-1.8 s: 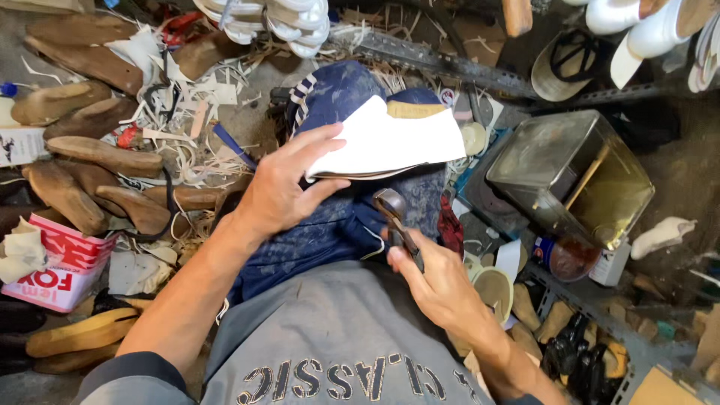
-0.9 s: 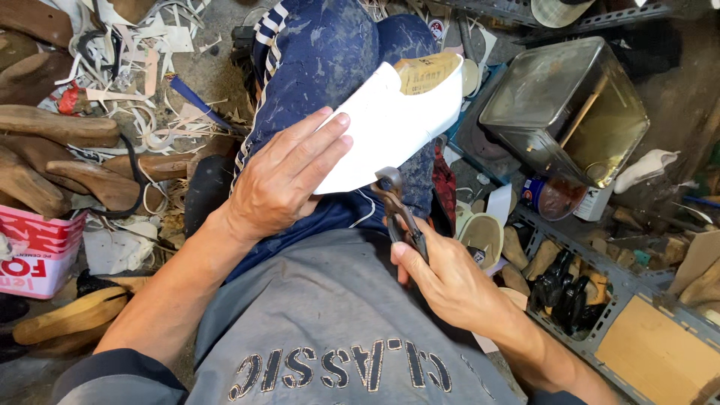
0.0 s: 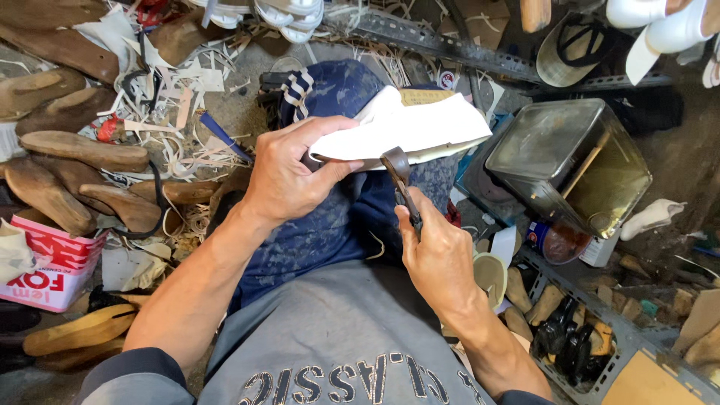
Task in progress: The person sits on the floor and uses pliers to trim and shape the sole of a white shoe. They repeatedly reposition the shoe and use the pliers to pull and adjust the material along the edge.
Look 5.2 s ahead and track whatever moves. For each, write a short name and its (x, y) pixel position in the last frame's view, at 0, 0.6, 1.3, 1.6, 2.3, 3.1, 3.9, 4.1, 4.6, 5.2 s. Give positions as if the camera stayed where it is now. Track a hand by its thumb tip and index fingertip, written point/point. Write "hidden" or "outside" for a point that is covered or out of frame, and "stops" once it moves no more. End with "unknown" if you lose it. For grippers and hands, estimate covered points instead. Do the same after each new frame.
white shoe on wooden last: (403, 130) (407, 122) (409, 135) (410, 131) (399, 121) (385, 144) (382, 126) (382, 119) (376, 130) (386, 160)
metal pincer pliers: (403, 186) (401, 176) (390, 199) (404, 191) (429, 206) (438, 203) (445, 172) (440, 170) (456, 207) (478, 214)
left hand: (360, 157)/(357, 125) (362, 144)/(361, 107) (377, 166)/(366, 113) (378, 136)/(377, 110) (424, 127)/(391, 49) (401, 171)/(418, 126) (412, 151)/(412, 109) (399, 161)/(435, 81) (416, 158)/(420, 116) (429, 155)/(441, 140)
right hand: (402, 210)/(406, 193) (392, 191)/(392, 192) (388, 211)/(385, 207) (403, 224)/(420, 168) (418, 228)/(431, 199) (437, 227)/(438, 197) (445, 197)/(448, 179) (438, 189)/(440, 178) (457, 230)/(450, 209) (478, 238)/(473, 242)

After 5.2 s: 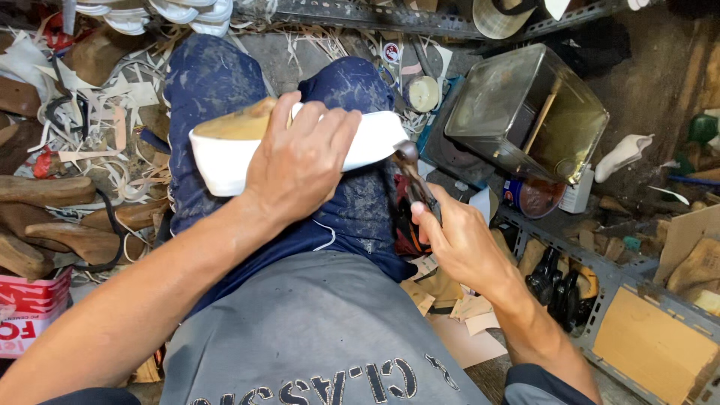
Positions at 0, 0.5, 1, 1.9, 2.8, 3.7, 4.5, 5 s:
white shoe on wooden last: (302, 144) (305, 113) (293, 119) (300, 144) (298, 97) (306, 102) (298, 119) (301, 129)
metal pincer pliers: (416, 182) (408, 145) (401, 187) (393, 184) (376, 132) (371, 137) (369, 175) (376, 142)
left hand: (344, 130)/(355, 112) (348, 134)/(353, 89) (335, 133)/(341, 91) (335, 141)/(351, 120) (338, 118)/(342, 69) (336, 119)/(358, 75) (358, 128)/(345, 103) (343, 126)/(339, 109)
right hand: (419, 207)/(418, 212) (404, 163)/(391, 157) (398, 195)/(378, 196) (397, 212)/(392, 194) (374, 154)/(363, 148) (367, 150)/(358, 141) (374, 192)/(376, 204) (378, 172)/(394, 139)

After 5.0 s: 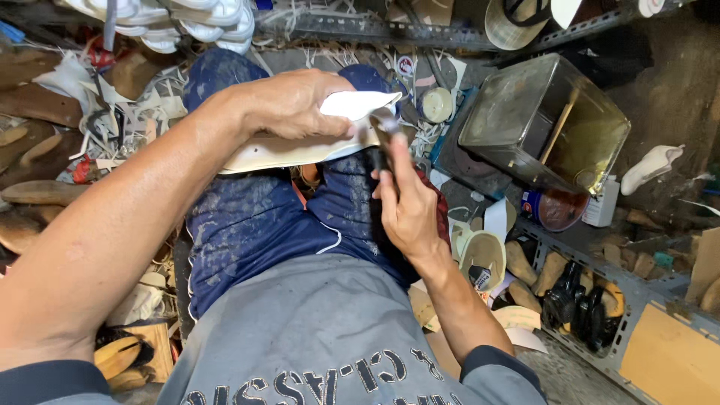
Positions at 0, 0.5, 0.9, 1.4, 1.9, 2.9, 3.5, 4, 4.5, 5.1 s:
white shoe on wooden last: (313, 135) (314, 136) (330, 179) (298, 190) (308, 167) (303, 156) (302, 154) (301, 158) (303, 163) (255, 127)
metal pincer pliers: (384, 146) (367, 147) (437, 174) (439, 181) (413, 197) (413, 193) stops
left hand: (352, 131)/(350, 117) (353, 143)/(360, 107) (340, 255)/(339, 218) (219, 213)/(116, 141) (277, 135)/(321, 132) (234, 122)/(312, 117) (230, 123)/(303, 110) (223, 125)/(299, 105) (224, 126)/(305, 109) (138, 142)/(241, 92)
right hand: (386, 176)/(400, 144) (373, 177)/(375, 142) (416, 175)/(414, 170) (403, 199)/(410, 184) (411, 193)/(397, 196) (413, 187)/(398, 192) stops

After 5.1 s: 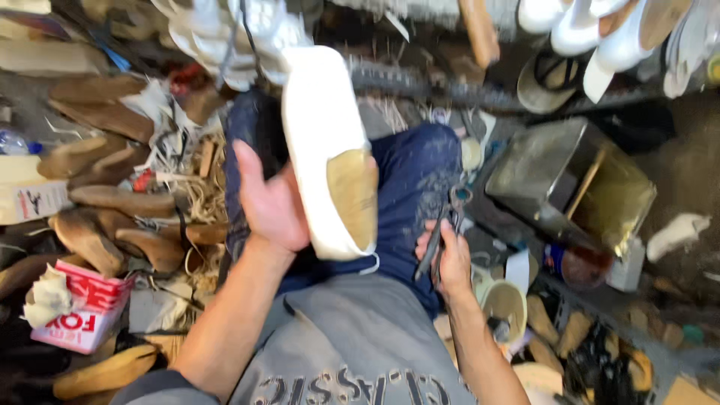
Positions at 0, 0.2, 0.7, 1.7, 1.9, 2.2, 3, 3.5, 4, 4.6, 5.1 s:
white shoe on wooden last: (330, 155) (332, 172) (345, 176) (336, 171) (340, 143) (345, 148) (348, 153) (348, 153) (353, 166) (382, 200) (377, 192)
metal pincer pliers: (442, 228) (446, 232) (446, 228) (447, 228) (449, 228) (448, 228) (449, 228) (449, 229) (447, 230) (439, 235) (427, 236)
left hand: (238, 156)/(322, 125) (296, 159)/(355, 151) (295, 158)/(361, 157) (264, 127)/(328, 110) (305, 122)/(344, 106) (292, 125)/(357, 117) (291, 127)/(362, 122) (290, 128)/(362, 122) (294, 131)/(370, 124) (333, 190)/(390, 197) (374, 148)/(357, 141)
right hand: (444, 222)/(427, 226) (447, 226)/(429, 229) (448, 223)/(430, 226) (447, 222)/(429, 226) (448, 223)/(430, 227) (447, 222)/(431, 226) (450, 222)/(432, 226) (449, 222)/(432, 226) (447, 223)/(430, 226) (438, 236)/(424, 238) (423, 238)/(410, 238)

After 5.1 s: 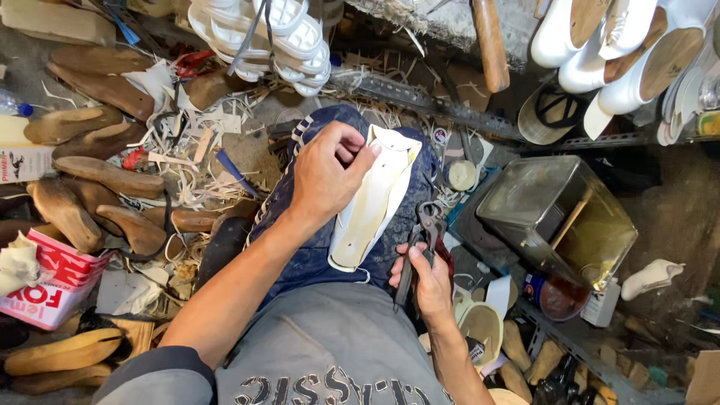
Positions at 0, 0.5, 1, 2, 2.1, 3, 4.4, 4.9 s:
white shoe on wooden last: (375, 198) (391, 202) (374, 172) (366, 184) (366, 187) (362, 175) (358, 169) (360, 166)
metal pincer pliers: (419, 247) (458, 258) (435, 218) (435, 230) (439, 229) (450, 215) (436, 205) (431, 206)
left hand: (377, 154)/(361, 145) (402, 211)/(394, 167) (404, 169)/(381, 160) (403, 204)/(415, 165) (403, 205)/(418, 168) (406, 195)/(427, 158) (404, 188)/(422, 148) (400, 182)/(419, 149)
right hand: (414, 249)/(401, 248) (437, 273)/(433, 273) (429, 238)/(405, 235) (441, 258)/(439, 228) (445, 257)/(444, 221) (449, 241)/(443, 243) (438, 227)/(435, 238) (429, 220)/(424, 221)

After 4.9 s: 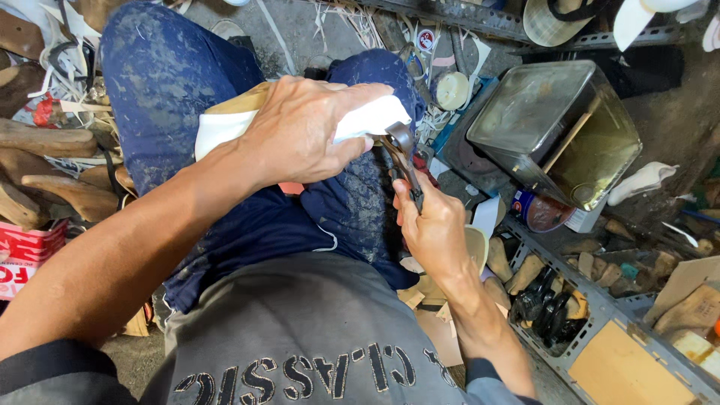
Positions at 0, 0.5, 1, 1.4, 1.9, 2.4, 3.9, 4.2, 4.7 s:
white shoe on wooden last: (306, 124) (305, 144) (296, 134) (312, 148) (317, 205) (316, 197) (301, 150) (301, 152) (300, 160)
metal pincer pliers: (405, 164) (392, 196) (402, 201) (391, 160) (459, 194) (447, 173) (414, 190) stops
left hand: (362, 141)/(385, 91) (390, 166)/(386, 124) (388, 132)/(357, 118) (380, 151)/(367, 120) (349, 280)/(361, 223) (255, 239)/(228, 190) (254, 102)/(322, 103) (257, 102)/(323, 105) (259, 108)/(324, 113)
right hand: (402, 185)/(397, 183) (389, 206)/(389, 214) (398, 228)/(393, 230) (394, 196)/(409, 158) (429, 204)/(433, 190) (421, 185)/(423, 170) (410, 188)/(394, 188) stops

